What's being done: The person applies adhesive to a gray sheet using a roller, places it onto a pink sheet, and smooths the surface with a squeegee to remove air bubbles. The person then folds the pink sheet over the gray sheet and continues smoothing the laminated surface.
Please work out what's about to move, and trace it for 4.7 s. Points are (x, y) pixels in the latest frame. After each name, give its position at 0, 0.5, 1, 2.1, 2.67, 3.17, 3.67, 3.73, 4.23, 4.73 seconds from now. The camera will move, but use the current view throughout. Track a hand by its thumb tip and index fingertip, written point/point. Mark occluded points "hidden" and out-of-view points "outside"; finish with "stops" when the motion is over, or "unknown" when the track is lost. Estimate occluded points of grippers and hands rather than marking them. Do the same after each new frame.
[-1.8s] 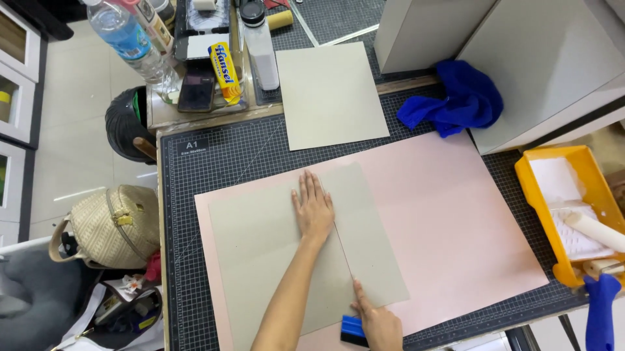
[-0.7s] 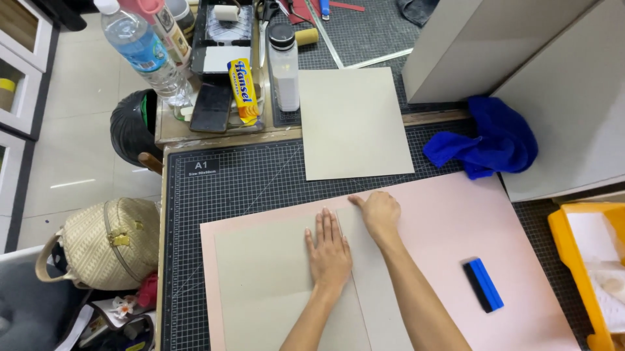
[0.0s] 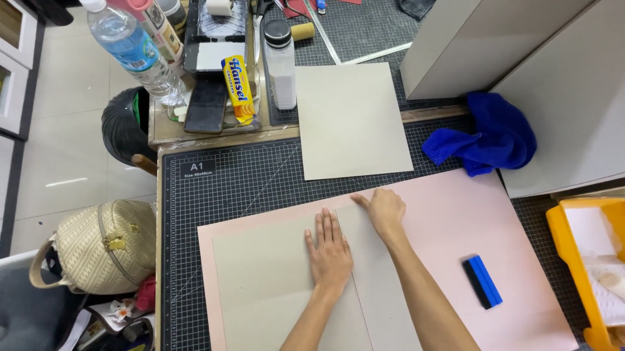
blue and black squeegee: (482, 282) (482, 282) (482, 282) (482, 282) (482, 282) (478, 277) outside outside outside hidden
large pink sheet: (388, 279) (388, 279) (388, 279) (388, 279) (388, 279) (388, 279) (388, 279) (388, 279) (411, 346) outside
wide gray board: (287, 298) (287, 298) (287, 298) (287, 298) (287, 298) (287, 298) (287, 298) (287, 298) outside outside
narrow gray board strip: (378, 277) (378, 277) (378, 277) (378, 277) (378, 277) (378, 277) (378, 277) (378, 277) (404, 338) outside
left hand: (344, 239)/(332, 213) (343, 239)/(332, 213) (345, 238)/(335, 214) (378, 344)/(368, 309) (377, 342)/(368, 310) (371, 346)/(355, 313) outside outside outside outside
right hand: (349, 194)/(377, 209) (352, 194)/(375, 206) (355, 194)/(375, 204) (406, 342)/(424, 338) (408, 346)/(428, 343) (455, 281)/(486, 267) outside outside outside outside

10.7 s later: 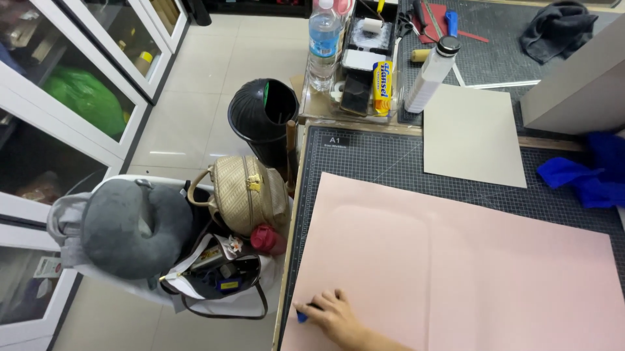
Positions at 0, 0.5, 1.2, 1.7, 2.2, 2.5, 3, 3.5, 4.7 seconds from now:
blue and black squeegee: (307, 313) (328, 203) (330, 260) (335, 348) outside outside outside (427, 286) outside
right hand: (310, 309)/(304, 301) (325, 213)/(321, 194) (336, 276)/(322, 260) (342, 347)/(334, 326) outside/(478, 332) outside/(496, 343) (532, 347)/(543, 332) (427, 289)/(424, 274) outside

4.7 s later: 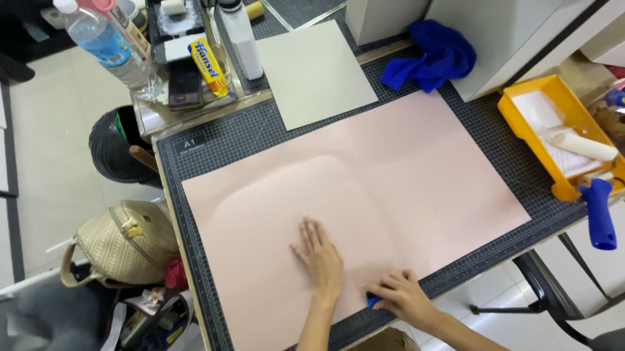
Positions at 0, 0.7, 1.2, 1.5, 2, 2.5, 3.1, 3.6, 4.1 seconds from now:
blue and black squeegee: (376, 299) (320, 143) (374, 250) (388, 268) (345, 137) (380, 192) (427, 279) (356, 195) (332, 147)
left hand: (329, 248)/(317, 223) (347, 244)/(336, 216) (346, 243)/(337, 218) (346, 243)/(338, 218) (346, 243)/(337, 218) (347, 243)/(339, 218) (347, 243)/(340, 217) (345, 245)/(337, 219) (348, 249)/(336, 218)
right hand: (374, 301)/(365, 282) (315, 151)/(312, 136) (374, 251)/(363, 240) (391, 268)/(377, 254) (341, 143)/(341, 126) (374, 197)/(381, 179) (423, 285)/(429, 262) (358, 200)/(349, 189) (335, 152)/(323, 140)

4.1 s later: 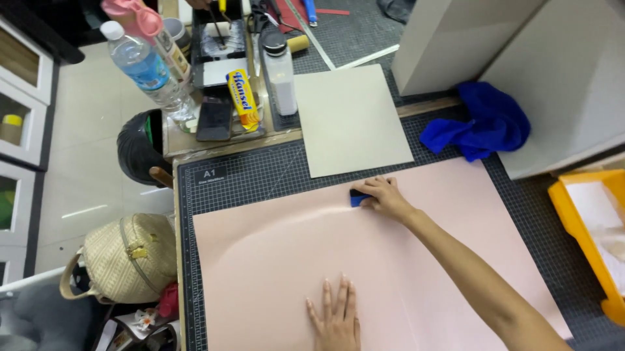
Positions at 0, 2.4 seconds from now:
blue and black squeegee: (360, 198) (211, 253)
left hand: (359, 318)/(352, 285) (359, 294)/(359, 282)
right hand: (362, 203)/(351, 189) (213, 259)/(199, 254)

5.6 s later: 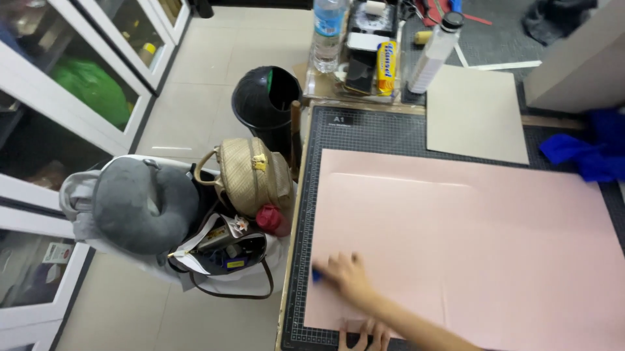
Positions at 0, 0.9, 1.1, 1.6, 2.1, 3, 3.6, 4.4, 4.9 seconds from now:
blue and black squeegee: (319, 274) (444, 219) (444, 227) (452, 314) (446, 299) (476, 173) (503, 312) (500, 336) (456, 344)
left hand: (383, 347)/(388, 332) (378, 345)/(383, 332) (375, 347)/(384, 330) (374, 342)/(389, 329) outside/(419, 331) (437, 331)/(445, 328) (440, 347)/(455, 330) (439, 300)/(450, 270) (439, 299)/(452, 267)
right hand: (335, 273)/(315, 261) (440, 222)/(444, 210) (437, 229)/(440, 217) (446, 320)/(444, 302) (455, 304)/(443, 292) (470, 172)/(478, 175) (496, 310)/(510, 317) outside/(485, 335) outside/(444, 345)

